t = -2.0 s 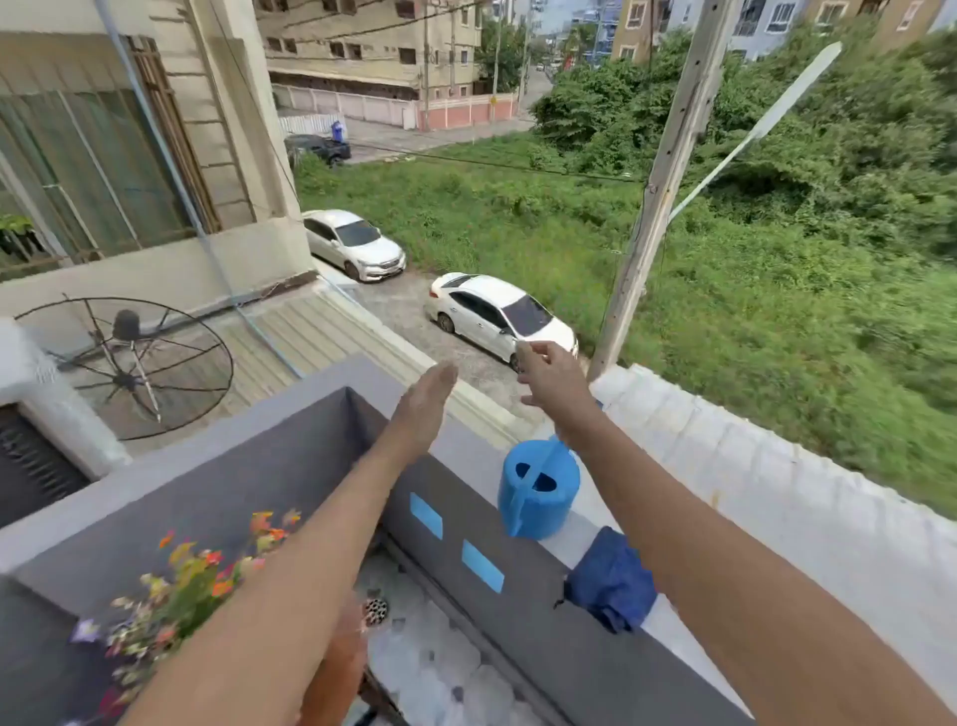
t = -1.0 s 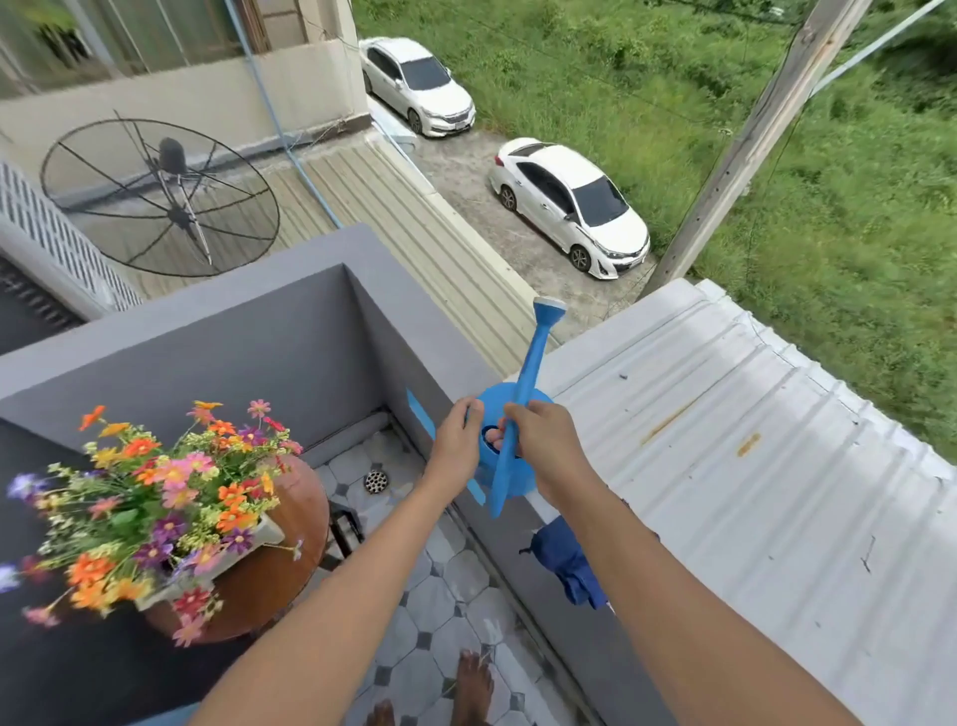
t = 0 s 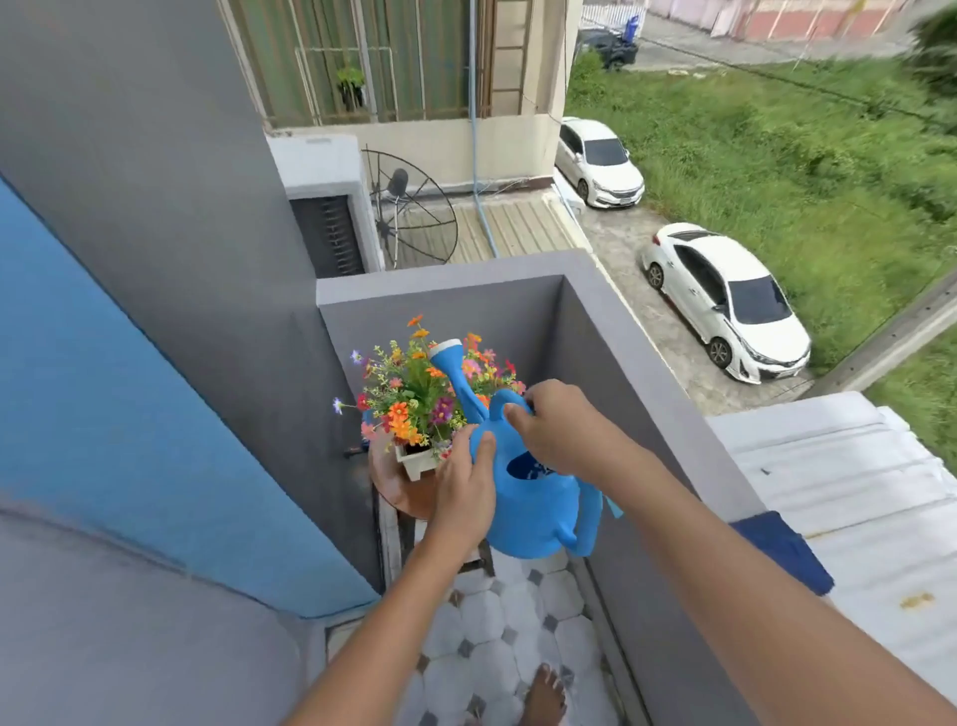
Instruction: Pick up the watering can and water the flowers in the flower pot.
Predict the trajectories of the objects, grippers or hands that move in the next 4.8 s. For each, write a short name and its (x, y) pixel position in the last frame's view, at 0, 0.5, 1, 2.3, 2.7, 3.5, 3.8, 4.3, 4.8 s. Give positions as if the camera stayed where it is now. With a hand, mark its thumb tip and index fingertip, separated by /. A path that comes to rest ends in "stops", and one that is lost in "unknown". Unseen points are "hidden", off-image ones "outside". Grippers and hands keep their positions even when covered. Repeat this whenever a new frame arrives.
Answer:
blue watering can: (528, 486) (499, 502) (565, 512) (558, 566) (602, 548) (622, 452) (667, 438) (728, 432) (726, 434)
left hand: (491, 431)/(493, 424) (453, 435)/(462, 446) (521, 438)/(526, 461) (493, 496)/(497, 524) (551, 469)/(549, 503) (597, 393)/(593, 403) (663, 385)/(645, 381) (730, 393)/(730, 410) (736, 392)/(736, 402)
right hand: (511, 403)/(541, 427) (468, 398)/(484, 415) (538, 401)/(557, 425) (509, 448)/(529, 483) (561, 428)/(590, 466) (627, 373)/(641, 403) (695, 375)/(707, 402) (775, 395)/(763, 396) (767, 400)/(753, 400)

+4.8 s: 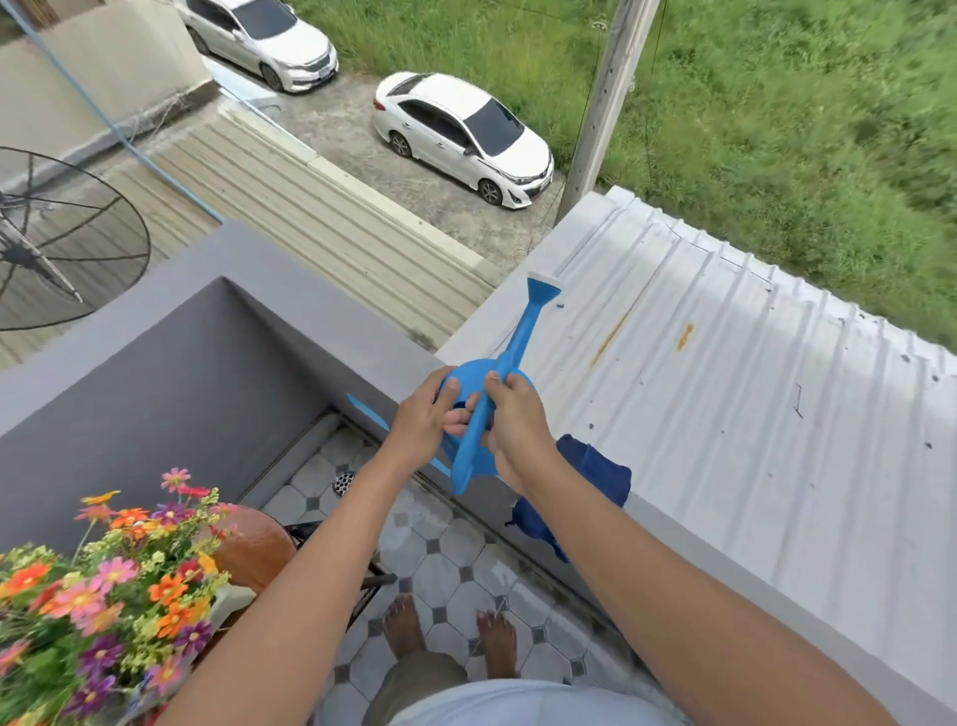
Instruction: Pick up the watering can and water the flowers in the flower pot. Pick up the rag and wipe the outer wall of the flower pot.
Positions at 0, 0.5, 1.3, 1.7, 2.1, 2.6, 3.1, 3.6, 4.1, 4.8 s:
dark blue rag: (583, 486) (583, 486) (576, 498) (494, 550) (379, 576) (326, 561) (285, 532) (233, 458) (245, 378) (225, 361)
white flower pot with colorful flowers: (112, 614) (112, 614) (112, 614) (112, 614) (112, 614) (123, 625) (131, 590) (92, 561) (66, 527) (98, 506)
left hand: (459, 377)/(470, 377) (465, 350)/(460, 338) (588, 524)/(569, 517) (519, 579)/(506, 551) (298, 604)/(312, 586) (240, 599)/(234, 587) (172, 654)/(190, 644) (153, 647)/(178, 644) (144, 633)/(142, 654) (181, 610)/(208, 607)
right hand: (490, 374)/(480, 378) (567, 404)/(559, 398) (622, 522)/(610, 486) (522, 579)/(507, 528) (387, 584)/(400, 586) (314, 566)/(323, 571) (261, 535)/(256, 531) (196, 520)/(207, 498) (238, 437)/(241, 394) (207, 440)/(209, 402)

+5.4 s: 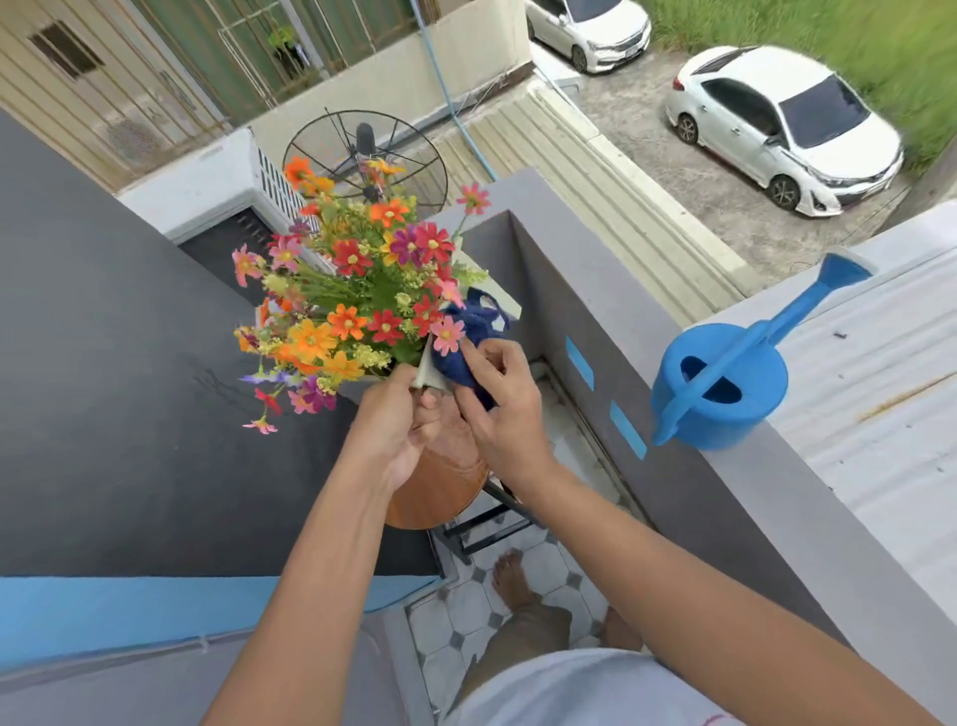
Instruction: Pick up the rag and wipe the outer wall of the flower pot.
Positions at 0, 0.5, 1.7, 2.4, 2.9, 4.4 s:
dark blue rag: (473, 338) (462, 333) (514, 288) (535, 315) (501, 309) (473, 350)
white flower pot with colorful flowers: (381, 307) (374, 302) (369, 295) (423, 305) (385, 297) (354, 290)
left hand: (417, 376)/(431, 378) (412, 371)/(432, 374) (390, 370)/(413, 382) (362, 382)/(364, 415) (453, 347)/(467, 373) (404, 358)/(415, 372)
right hand: (468, 382)/(463, 339) (459, 379)/(449, 340) (521, 295)/(527, 279) (497, 304)/(522, 298) (464, 326)/(493, 307) (467, 379)/(469, 343)

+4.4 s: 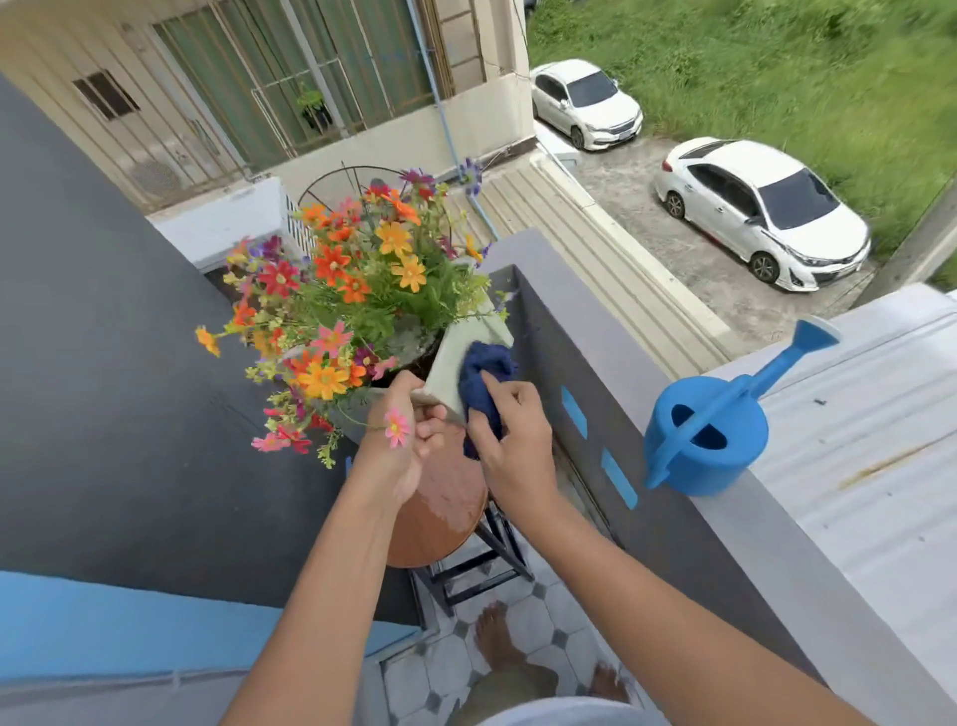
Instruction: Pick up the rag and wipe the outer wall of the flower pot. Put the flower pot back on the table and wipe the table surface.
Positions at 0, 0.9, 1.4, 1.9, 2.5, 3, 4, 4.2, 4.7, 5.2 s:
dark blue rag: (484, 383) (537, 353) (538, 345) (487, 347) (480, 300) (492, 272) (512, 307) (526, 333) (497, 366) (429, 467)
white flower pot with colorful flowers: (381, 322) (415, 318) (447, 304) (384, 317) (369, 310) (380, 315) (386, 315) (402, 317) (377, 357) (293, 342)
left hand: (422, 385)/(432, 399) (382, 392)/(387, 418) (407, 373)/(428, 412) (419, 389)/(452, 404) (405, 383)/(442, 388) (414, 393)/(446, 389) (386, 410)/(414, 414) (376, 412)/(375, 426) (347, 432)/(383, 422) (298, 416)/(313, 409)
right hand: (478, 409)/(481, 377) (513, 299)/(533, 322) (529, 330)/(544, 338) (463, 342)/(487, 366) (470, 330)/(477, 298) (487, 283)/(494, 257) (510, 281)/(495, 278) (502, 280)/(486, 286) (493, 343)/(475, 338) (438, 454)/(436, 463)

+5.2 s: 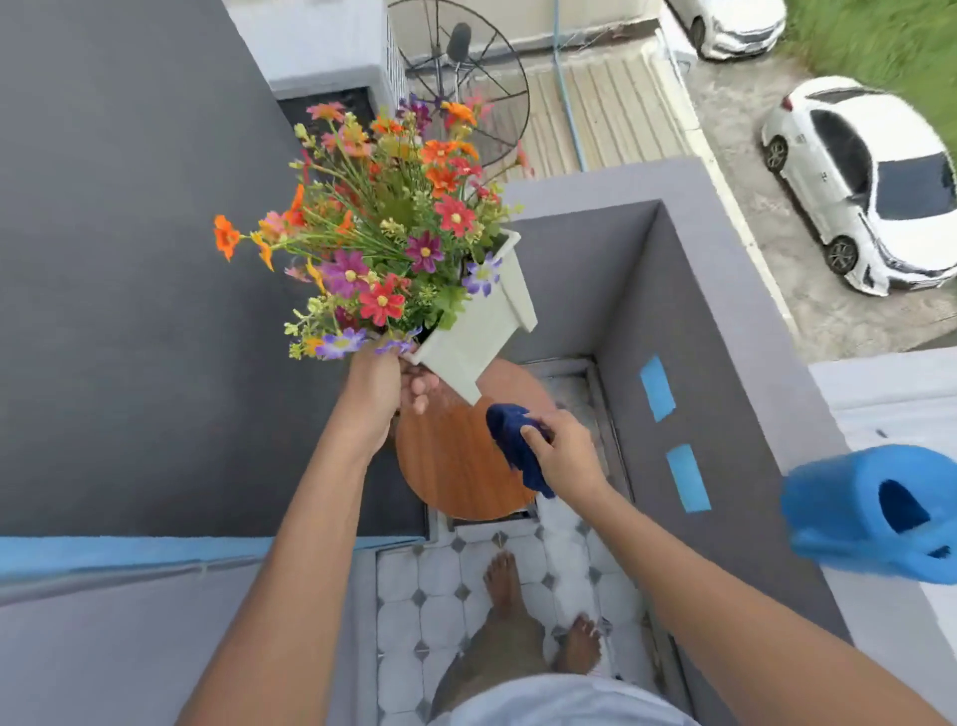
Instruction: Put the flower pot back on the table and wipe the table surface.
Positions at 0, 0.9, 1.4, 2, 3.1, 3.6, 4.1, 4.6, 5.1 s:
dark blue rag: (517, 442) (476, 393) (447, 362) (421, 375) (458, 502) (527, 439) (499, 365) (448, 405) (411, 489)
white flower pot with colorful flowers: (411, 262) (364, 265) (363, 267) (361, 274) (385, 311) (379, 304) (374, 289) (369, 287) (373, 297)
left hand: (397, 360)/(422, 361) (353, 319)/(366, 315) (347, 311)/(362, 306) (346, 317)/(360, 313) (371, 384)/(389, 379) (369, 374)/(386, 368) (363, 347)/(382, 343) (355, 339)/(371, 336) (362, 358)/(384, 353)
right hand: (532, 431)/(525, 439) (473, 416)/(472, 403) (447, 380)/(447, 370) (424, 389)/(424, 377) (464, 536)/(450, 524) (518, 472)/(515, 453) (496, 384)/(497, 375) (454, 432)/(447, 421) (414, 518)/(405, 511)

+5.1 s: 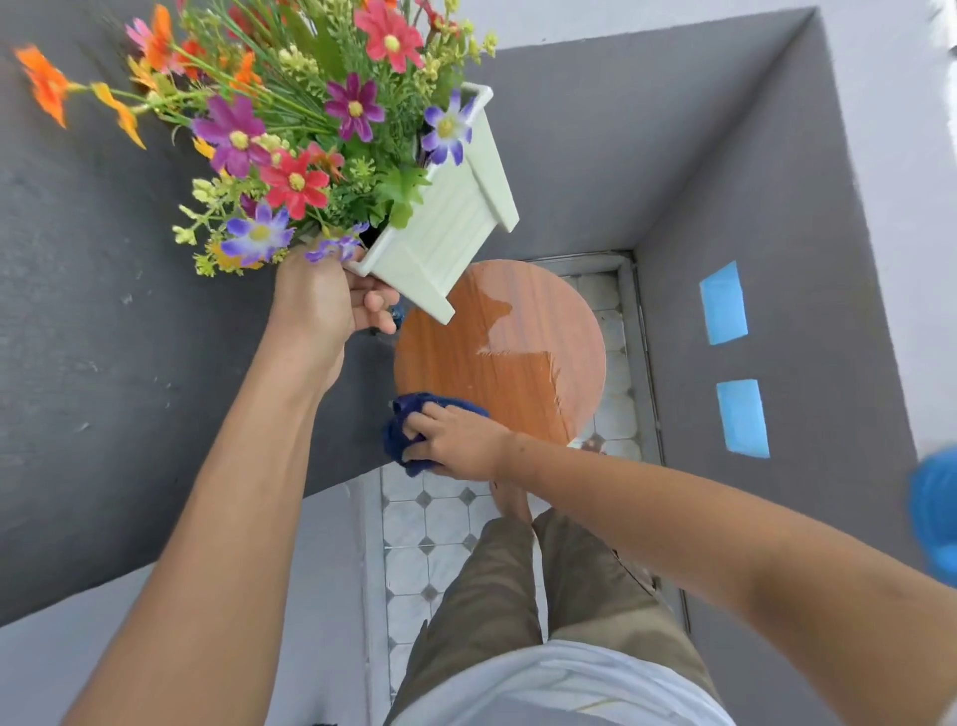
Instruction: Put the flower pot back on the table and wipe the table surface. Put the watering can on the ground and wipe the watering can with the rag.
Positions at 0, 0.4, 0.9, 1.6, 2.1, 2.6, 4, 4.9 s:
blue watering can: (936, 512) (936, 512) (936, 512) (936, 512) (936, 512) outside (598, 405) (593, 408)
dark blue rag: (419, 428) (551, 328) (580, 445) (815, 514) hidden outside (655, 440) (619, 409)
white flower pot with colorful flowers: (356, 162) (374, 232) (425, 310) (496, 372) (559, 443) (559, 443) hidden hidden
left hand: (342, 271)/(377, 267) (372, 348)/(406, 347) (489, 419)/(508, 423) (593, 430)/(595, 443) outside outside (615, 412)/(598, 410) (600, 394)/(616, 412)
right hand: (424, 465)/(411, 454) (542, 368)/(542, 347) (575, 447)/(580, 425) (825, 513)/(838, 477) unknown

